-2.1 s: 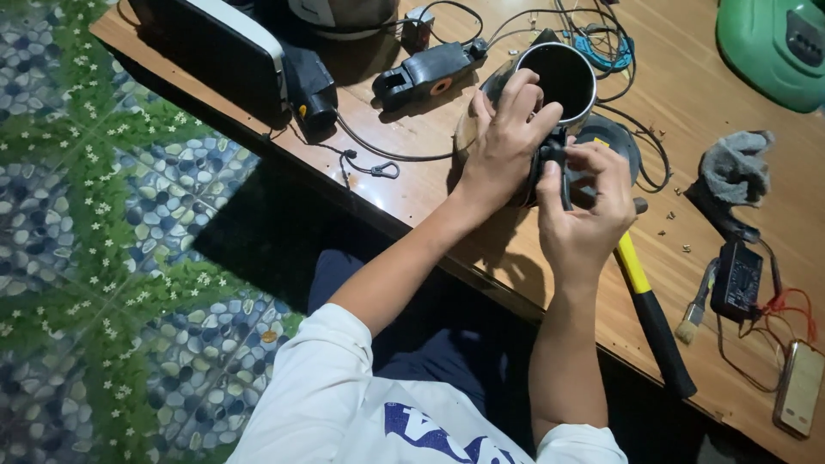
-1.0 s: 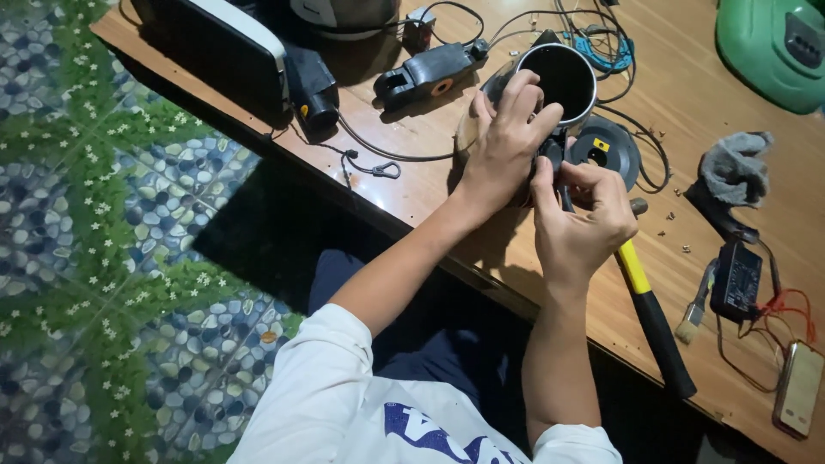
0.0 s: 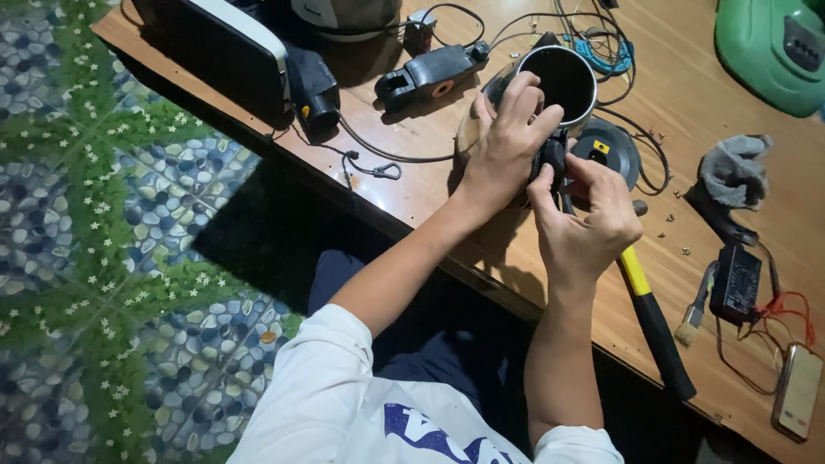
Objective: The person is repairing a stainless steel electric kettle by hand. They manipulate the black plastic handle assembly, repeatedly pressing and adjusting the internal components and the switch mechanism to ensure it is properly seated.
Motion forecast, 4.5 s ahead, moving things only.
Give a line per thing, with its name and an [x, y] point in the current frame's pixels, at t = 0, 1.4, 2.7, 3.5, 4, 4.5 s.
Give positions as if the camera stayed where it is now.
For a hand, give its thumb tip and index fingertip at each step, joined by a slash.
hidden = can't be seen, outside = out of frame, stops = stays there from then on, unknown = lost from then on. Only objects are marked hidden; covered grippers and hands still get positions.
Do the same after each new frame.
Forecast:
left hand: [560, 137]/[554, 121] [563, 134]/[555, 119] [548, 130]/[553, 119] stops
right hand: [550, 169]/[570, 155] [552, 164]/[574, 160] [547, 171]/[579, 137] [531, 172]/[564, 142] [534, 171]/[567, 144] [531, 173]/[561, 146]

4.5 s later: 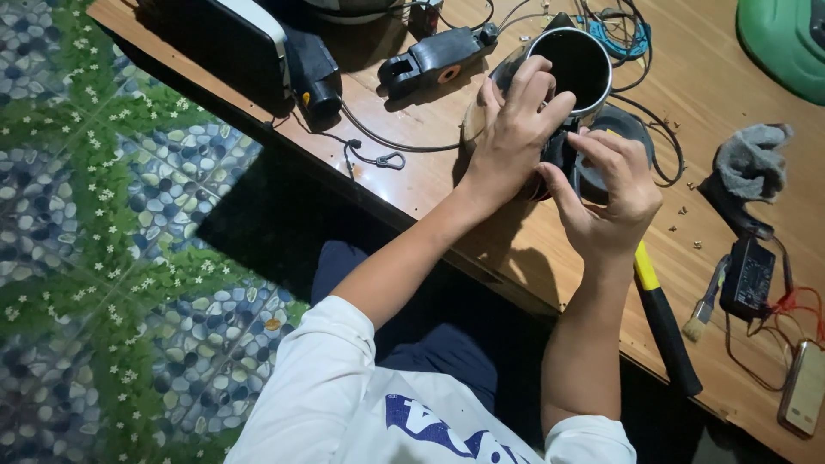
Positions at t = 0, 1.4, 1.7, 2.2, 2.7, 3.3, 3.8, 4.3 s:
stainless steel electric kettle: [540, 104] [542, 104] [552, 100] [562, 108] [563, 109] [563, 104] stops
small black plastic switch cap: [558, 148] [558, 146] [573, 142] [577, 146] [586, 146] [597, 146] [589, 137] [588, 135]
left hand: [555, 118]/[564, 107] [577, 129]/[596, 93] [573, 136]/[598, 112] [573, 137]/[594, 116] [589, 144]/[620, 129] [581, 139]/[607, 115] [576, 133]/[599, 89] [584, 132]/[594, 94]
right hand: [540, 165]/[573, 136] [556, 171]/[570, 135] [566, 160]/[597, 123] [566, 163]/[591, 141] [625, 180]/[644, 157] [593, 163]/[609, 144] [583, 163]/[600, 154] [585, 160]/[607, 136]

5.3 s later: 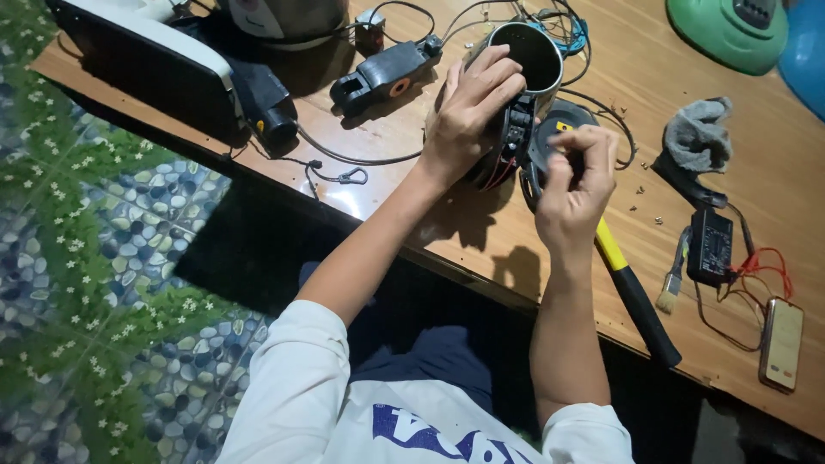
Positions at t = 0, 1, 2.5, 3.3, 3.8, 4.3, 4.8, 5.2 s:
small black plastic switch cap: hidden [522, 131] [568, 146] [582, 131] [547, 134] [513, 119] [510, 126] [511, 135]
right hand: [558, 159]/[551, 146] [521, 142]/[525, 124] [558, 162]/[564, 122] [568, 143]/[597, 107] [539, 147]/[563, 119] [513, 135]/[508, 109] [508, 145]/[518, 117] [507, 158]/[511, 112]

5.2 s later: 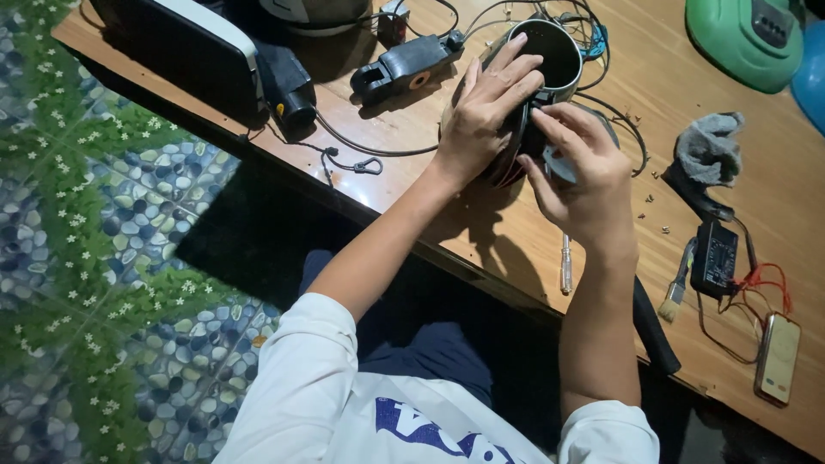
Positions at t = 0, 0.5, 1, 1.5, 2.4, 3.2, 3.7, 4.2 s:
left hand: [532, 108]/[546, 78] [535, 110]/[548, 80] [539, 115]/[549, 81] stops
right hand: [526, 159]/[535, 113] [523, 151]/[536, 108] [531, 149]/[544, 108] [533, 147]/[550, 111] [528, 146]/[545, 106] [527, 145]/[542, 104] [524, 149]/[543, 102] [528, 149]/[551, 104]

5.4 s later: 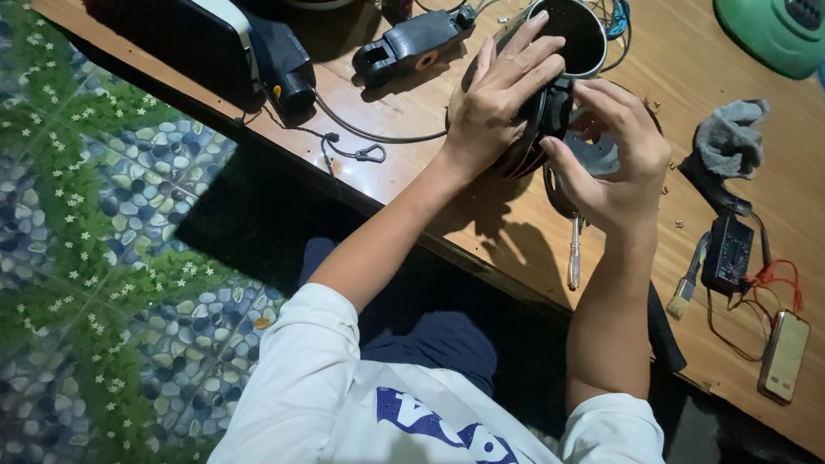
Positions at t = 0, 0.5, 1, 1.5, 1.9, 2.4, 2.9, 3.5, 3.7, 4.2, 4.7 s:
curved black plastic handle cover: [556, 195] [556, 195] [556, 195] [586, 186] [575, 164] [562, 144] [556, 136] [556, 135] [554, 136] [547, 137] [547, 137]
left hand: [559, 104]/[570, 65] [556, 101]/[569, 68] [558, 97]/[569, 67] [560, 103]/[573, 70] [549, 103]/[573, 57] [559, 104]/[567, 45] [556, 99]/[581, 51] [557, 93]/[580, 43] [552, 97]/[582, 57] [538, 100]/[567, 67] [541, 98]/[566, 72]
right hand: [548, 138]/[578, 86] [569, 213]/[594, 180] [564, 232]/[593, 207] [593, 218]/[597, 205] [570, 208]/[576, 190] [560, 185]/[565, 169] [556, 173]/[562, 162] [561, 167]/[563, 161] [559, 166]/[561, 160] [550, 170]/[565, 157] [552, 169]/[582, 146]

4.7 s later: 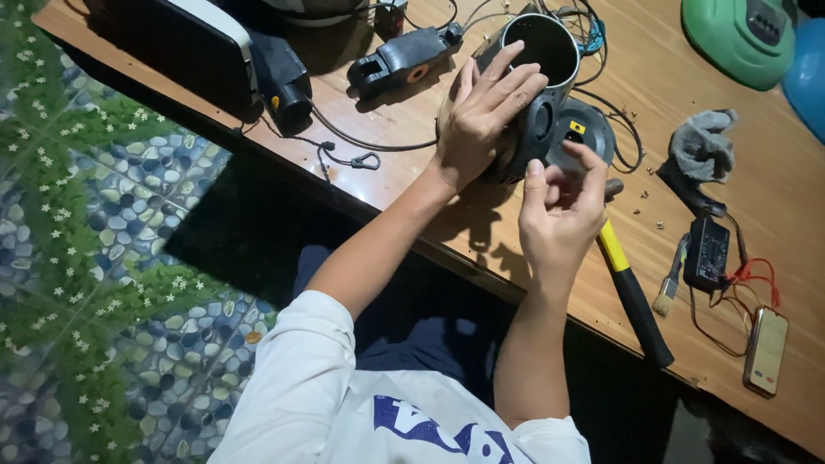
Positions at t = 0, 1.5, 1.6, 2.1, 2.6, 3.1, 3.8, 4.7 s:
stainless steel electric kettle: [513, 90] [513, 89] [515, 89] [530, 90] [519, 94] [512, 93] stops
curved black plastic handle cover: [532, 135] [545, 130] [549, 129] [575, 126] stops
left hand: [524, 103]/[547, 79] [545, 116]/[561, 67] [557, 142]/[559, 67] [547, 135]/[533, 25] [544, 89]/[538, 82] [539, 86]/[531, 90] [535, 90]/[526, 93] [535, 90]/[524, 95]
right hand: [537, 169]/[564, 146] [530, 145]/[569, 107] [532, 147]/[571, 110] [563, 149]/[596, 113] [565, 161]/[595, 118] [568, 160]/[589, 127] [563, 158]/[580, 119] [576, 169]/[576, 122]

